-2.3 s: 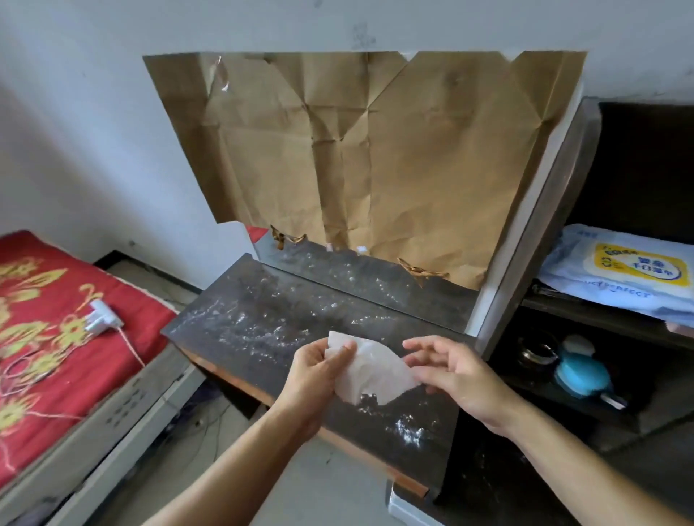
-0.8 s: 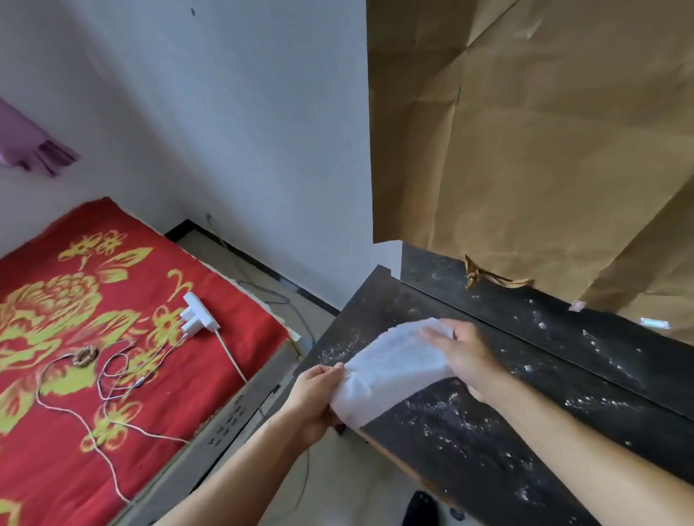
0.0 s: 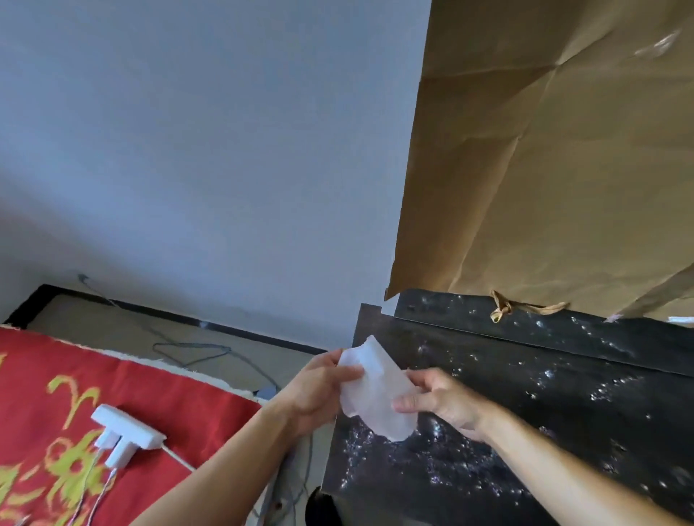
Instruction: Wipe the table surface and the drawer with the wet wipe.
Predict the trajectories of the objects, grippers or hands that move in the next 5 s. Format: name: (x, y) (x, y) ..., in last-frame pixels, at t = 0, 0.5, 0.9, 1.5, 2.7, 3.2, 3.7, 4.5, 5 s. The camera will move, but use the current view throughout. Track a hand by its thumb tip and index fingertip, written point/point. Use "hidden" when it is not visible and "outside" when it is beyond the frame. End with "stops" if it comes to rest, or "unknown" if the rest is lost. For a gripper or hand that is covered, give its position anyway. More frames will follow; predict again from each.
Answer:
white wet wipe: (377, 388) (405, 322) (367, 352) (366, 310) (411, 381) (403, 383) (393, 374) (357, 368) (366, 413)
left hand: (363, 372)/(371, 368) (325, 407)/(329, 404) (326, 424)/(328, 437) (328, 403)/(333, 426) (353, 347)/(349, 364) (362, 324)/(354, 340) (364, 325)/(355, 340) (366, 324)/(355, 337) (358, 340)/(355, 346)
right hand: (392, 407)/(384, 388) (399, 315)/(402, 310) (376, 354)/(364, 346) (369, 337)/(355, 313) (421, 405)/(401, 382) (408, 383)/(401, 383) (401, 387)/(389, 375) (364, 382)/(351, 366) (380, 431)/(361, 415)

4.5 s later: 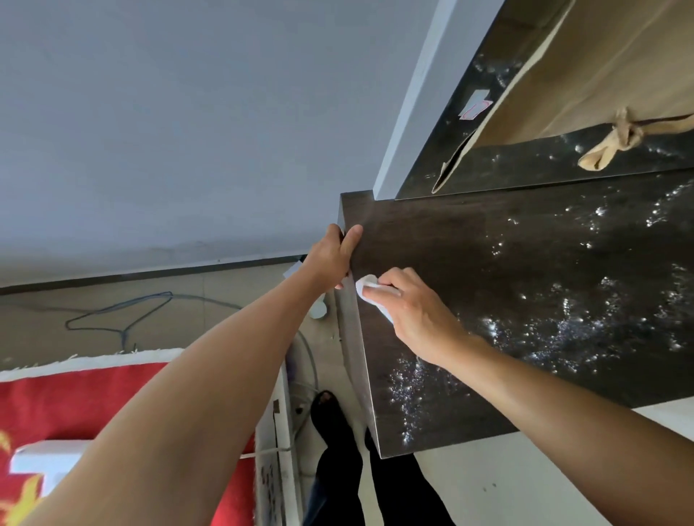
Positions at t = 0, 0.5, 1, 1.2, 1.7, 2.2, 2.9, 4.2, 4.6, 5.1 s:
white wet wipe: (372, 292) (407, 346) (416, 400) (417, 308) (385, 405) (375, 391) (505, 306) (505, 226) (500, 255) (457, 295)
left hand: (362, 225)/(346, 247) (357, 252)/(349, 258) (359, 262)/(356, 269) (361, 258)/(357, 274) (363, 260)/(354, 276) (362, 256)/(354, 273) (367, 322)/(362, 327) (370, 318)/(362, 326) (370, 318)/(366, 332) (368, 320)/(363, 333)
right hand: (388, 307)/(363, 294) (431, 360)/(402, 353) (435, 406)/(412, 408) (439, 330)/(414, 318) (407, 416)/(381, 418) (407, 405)/(374, 404) (530, 318)/(503, 315) (520, 246)/(503, 234) (523, 277)/(500, 261) (480, 300)/(459, 302)

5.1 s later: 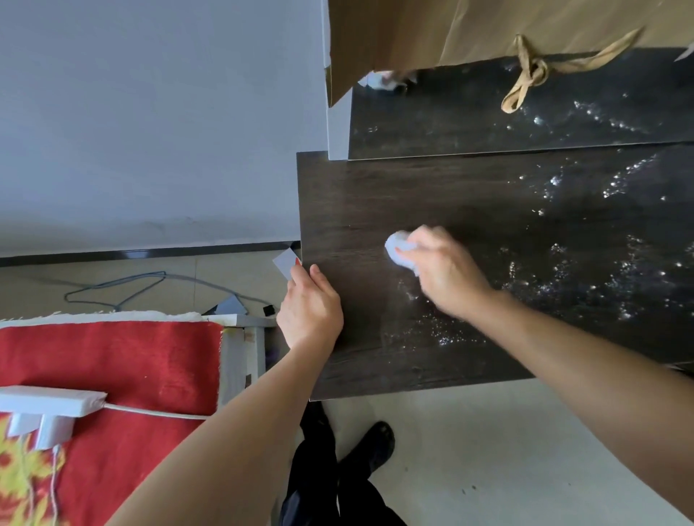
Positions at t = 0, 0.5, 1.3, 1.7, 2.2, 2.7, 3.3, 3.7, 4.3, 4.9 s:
white wet wipe: (400, 249) (379, 353) (415, 308) (459, 232) (430, 362) (454, 318) (379, 378) (368, 199) (424, 231) (532, 166)
left hand: (310, 267)/(308, 283) (310, 267)/(309, 284) (311, 266)/(309, 285) (310, 266)/(309, 284) (309, 266)/(308, 282) (310, 266)/(308, 283) (309, 269)/(310, 285) (307, 268)/(309, 282) (332, 287)/(323, 251) (438, 254)/(418, 231)
right hand: (422, 255)/(402, 256) (404, 358)/(380, 360) (436, 316)/(412, 315) (480, 259)/(460, 240) (452, 378)/(422, 361) (461, 338)/(439, 324) (394, 392)/(369, 380) (391, 231)/(362, 206) (434, 271)/(412, 237) (534, 202)/(522, 165)

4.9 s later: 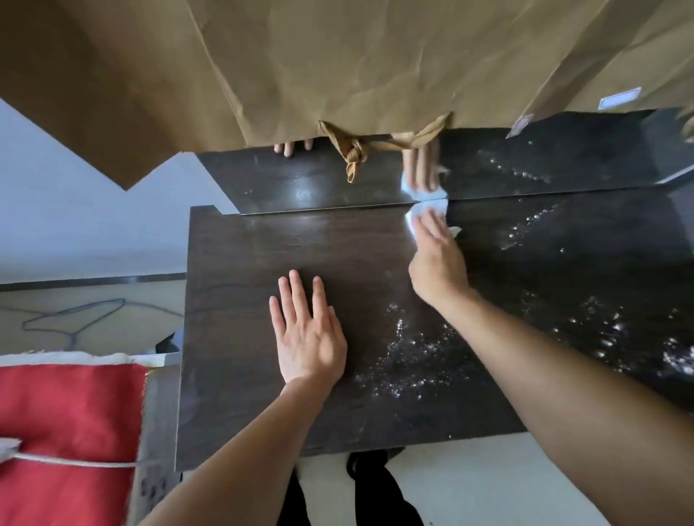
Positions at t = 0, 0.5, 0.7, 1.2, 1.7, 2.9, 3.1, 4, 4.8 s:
white wet wipe: (427, 218) (394, 246) (470, 232) (441, 232) (367, 288) (381, 333) (434, 292) (420, 306) (400, 354)
left hand: (326, 311)/(312, 284) (326, 308)/(312, 282) (326, 306)/(311, 279) (325, 308)/(312, 280) (322, 311)/(311, 283) (272, 380)/(267, 345) stops
right hand: (430, 254)/(419, 216) (410, 267)/(390, 256) (494, 248)/(472, 241) (447, 242)/(445, 248) (382, 292)/(377, 293) (389, 347)/(381, 348) (437, 303)/(446, 304) (437, 324)/(420, 313) (420, 368)/(403, 368)

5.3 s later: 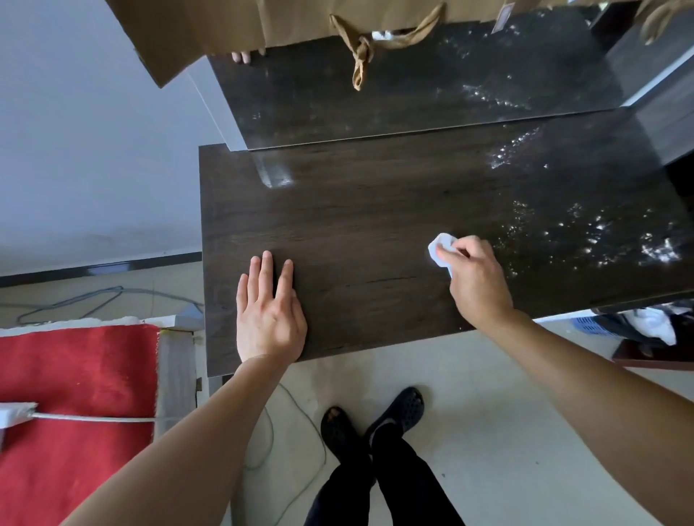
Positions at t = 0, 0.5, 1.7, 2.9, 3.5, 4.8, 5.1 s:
white wet wipe: (442, 251) (450, 264) (439, 300) (473, 291) (510, 187) (525, 151) (479, 162)
left hand: (289, 291)/(283, 263) (288, 293)/(283, 263) (368, 294)/(360, 265) (391, 290)/(368, 266) (390, 290)/(366, 267) (402, 244)/(371, 234) (403, 239)/(372, 228)
right hand: (462, 276)/(439, 258) (464, 298)/(440, 270) (460, 322)/(434, 307) (495, 295)/(469, 287) (532, 210)/(512, 199) (547, 164)/(526, 153) (498, 180)/(477, 170)

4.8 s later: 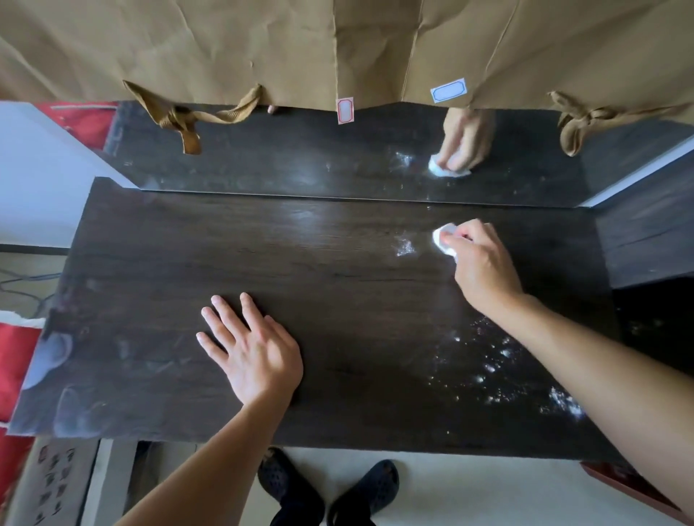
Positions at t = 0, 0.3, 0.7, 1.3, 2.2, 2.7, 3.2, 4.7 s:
white wet wipe: (446, 239) (388, 242) (391, 247) (391, 210) (461, 264) (393, 312) (443, 350) (485, 404)
left hand: (265, 323)/(242, 303) (267, 318)/(244, 297) (268, 317)/(248, 296) (274, 316)/(256, 293) (273, 315)/(263, 288) (274, 326)/(264, 295) (320, 402)/(299, 367) (317, 401)/(298, 367)
right hand: (468, 259)/(447, 241) (406, 267)/(385, 251) (409, 270)/(393, 250) (399, 226)/(390, 213) (468, 286)/(457, 274) (407, 331)/(388, 327) (460, 371)/(441, 376) (498, 416)/(481, 422)

